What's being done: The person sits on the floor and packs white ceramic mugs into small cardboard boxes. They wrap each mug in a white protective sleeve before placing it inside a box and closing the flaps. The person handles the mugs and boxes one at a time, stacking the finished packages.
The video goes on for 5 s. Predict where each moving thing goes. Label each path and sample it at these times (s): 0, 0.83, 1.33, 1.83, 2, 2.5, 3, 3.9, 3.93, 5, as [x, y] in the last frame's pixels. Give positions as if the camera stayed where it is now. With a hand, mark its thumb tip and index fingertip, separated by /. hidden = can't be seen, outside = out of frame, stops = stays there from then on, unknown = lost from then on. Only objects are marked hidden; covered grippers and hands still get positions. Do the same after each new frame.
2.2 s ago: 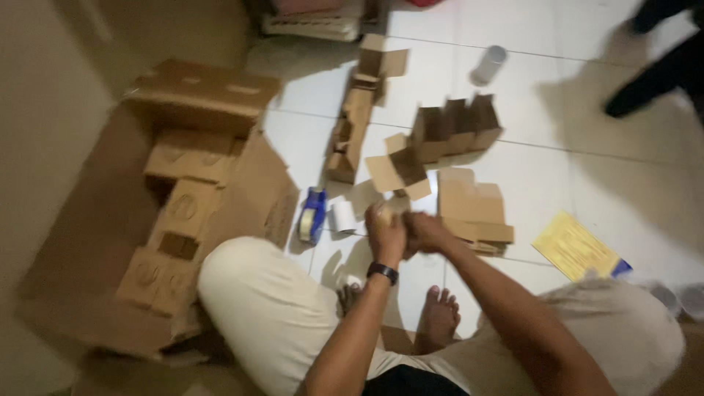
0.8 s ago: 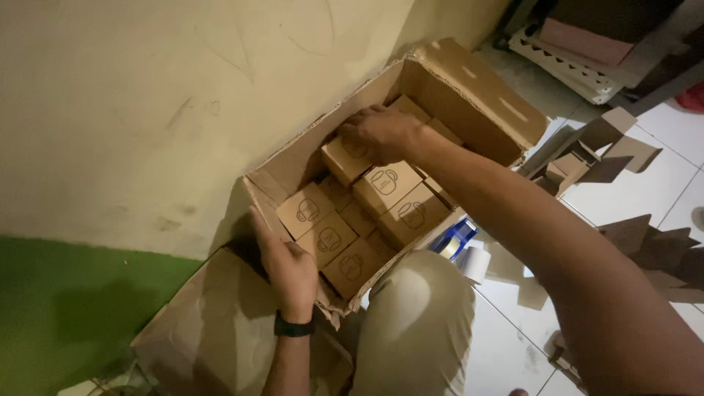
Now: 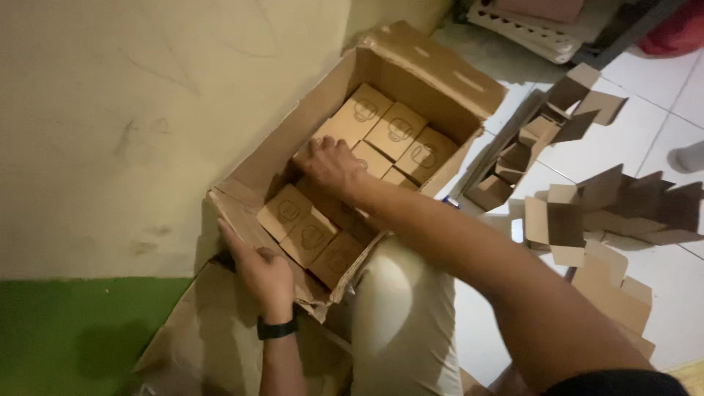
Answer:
small closed cardboard mug box: [319, 154] [349, 146] stops
white ceramic mug: [689, 158] [689, 158] [689, 158] [689, 158] [689, 158] [689, 158] outside outside outside [643, 243]
right hand: [312, 171]/[305, 170] [622, 234]/[621, 209] [617, 292]/[614, 279] [685, 299]/[680, 281] outside outside outside outside outside [679, 293]/[695, 276]

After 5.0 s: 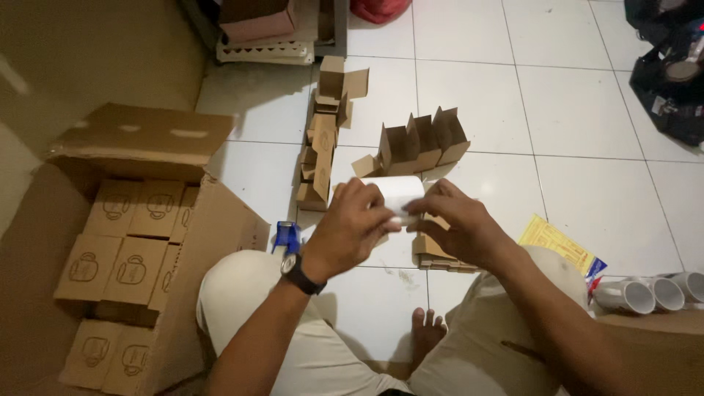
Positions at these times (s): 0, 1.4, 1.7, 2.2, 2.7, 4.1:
white ceramic mug: [392, 199] [397, 272] [404, 275] [400, 275] [398, 277] [390, 243]
white paper sheet: [394, 191] hidden hidden hidden hidden [391, 230]
left hand: [400, 230]/[390, 226] [402, 283]/[387, 281] [410, 287]/[396, 286] [406, 286]/[396, 287] [399, 289]/[394, 285] [403, 278]/[382, 272]
right hand: [415, 232]/[410, 216] [394, 268]/[390, 270] [399, 273]/[398, 277] [400, 274]/[394, 276] [395, 273]/[395, 272] [423, 227]/[430, 219]

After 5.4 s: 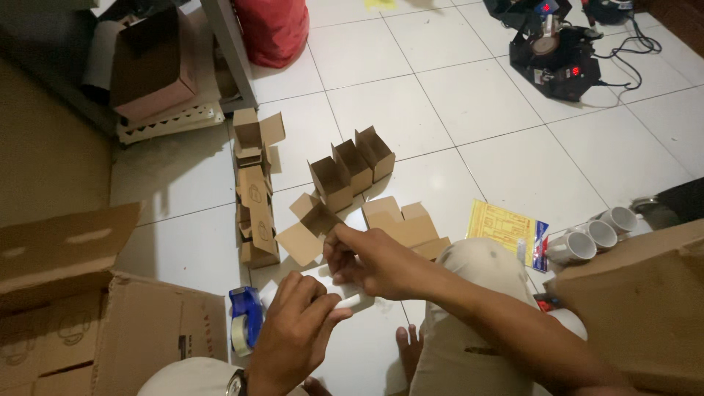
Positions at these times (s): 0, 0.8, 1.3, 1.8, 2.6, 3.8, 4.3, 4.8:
white ceramic mug: [341, 288] [337, 286] [342, 292] [342, 296] [321, 271] [289, 264] stops
white paper sheet: [330, 277] [327, 275] [332, 280] [332, 280] [317, 259] hidden hidden hidden
left hand: [351, 313]/[336, 310] [348, 307]/[332, 309] [353, 310]/[335, 312] [356, 312]/[343, 313] [344, 308]/[326, 303] [279, 265]/[287, 277] stops
right hand: [346, 286]/[333, 267] [340, 280]/[326, 253] [350, 278]/[322, 261] [351, 293]/[324, 270] [345, 257]/[359, 252] [320, 269]/[312, 270] [309, 274]/[303, 272] [311, 271]/[308, 271]

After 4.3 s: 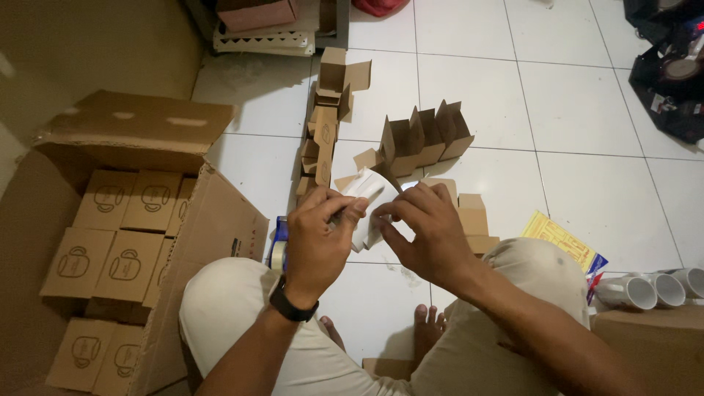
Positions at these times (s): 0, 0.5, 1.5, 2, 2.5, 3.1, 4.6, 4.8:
white ceramic mug: [364, 206] [366, 207] [358, 203] [353, 196] [365, 189] [364, 186] [393, 222] [388, 219]
white paper sheet: hidden hidden hidden hidden hidden hidden [438, 191] [494, 204]
white paper sheet: [371, 223] [373, 224] [370, 217] [367, 218] [380, 201] [380, 200] hidden hidden
left hand: [365, 205]/[363, 217] [368, 206]/[364, 215] [354, 217]/[351, 222] [357, 214]/[353, 222] [349, 206]/[355, 208] [343, 191]/[351, 208] [402, 255]/[381, 251] [396, 248]/[379, 247]
right hand: [381, 224]/[378, 220] [384, 222]/[383, 220] [369, 219]/[378, 223] [370, 214]/[377, 225] [410, 199]/[405, 179] [390, 215]/[411, 166] [468, 182]/[458, 177] [484, 231]/[483, 170]

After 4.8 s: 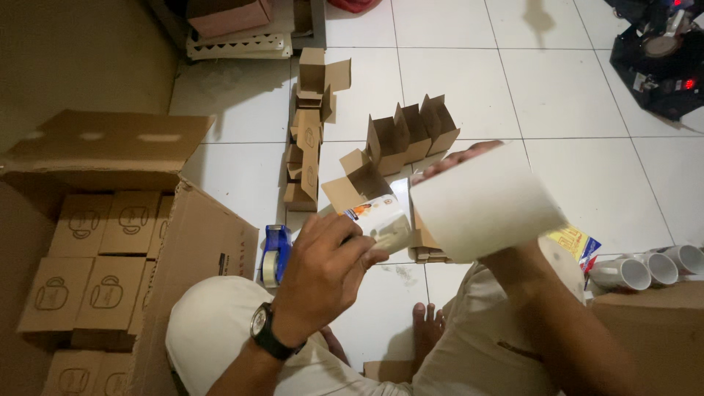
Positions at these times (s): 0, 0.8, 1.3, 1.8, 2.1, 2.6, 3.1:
white ceramic mug: [376, 225] [379, 230] [373, 221] [372, 224] [369, 223] [355, 209] [348, 211]
white paper sheet: hidden hidden hidden hidden hidden [367, 223] [459, 204]
left hand: [386, 254]/[369, 255] [387, 254]/[377, 249] [378, 242]/[370, 242] [376, 240]/[372, 242] [375, 235]/[369, 238] [359, 221]/[349, 229] [345, 216]/[340, 222]
right hand: [475, 233]/[470, 169] [400, 256]/[382, 212] [390, 240]/[378, 235] [385, 249]/[383, 233] [391, 243]/[378, 222] [382, 227]/[371, 211] [396, 224]/[391, 228]

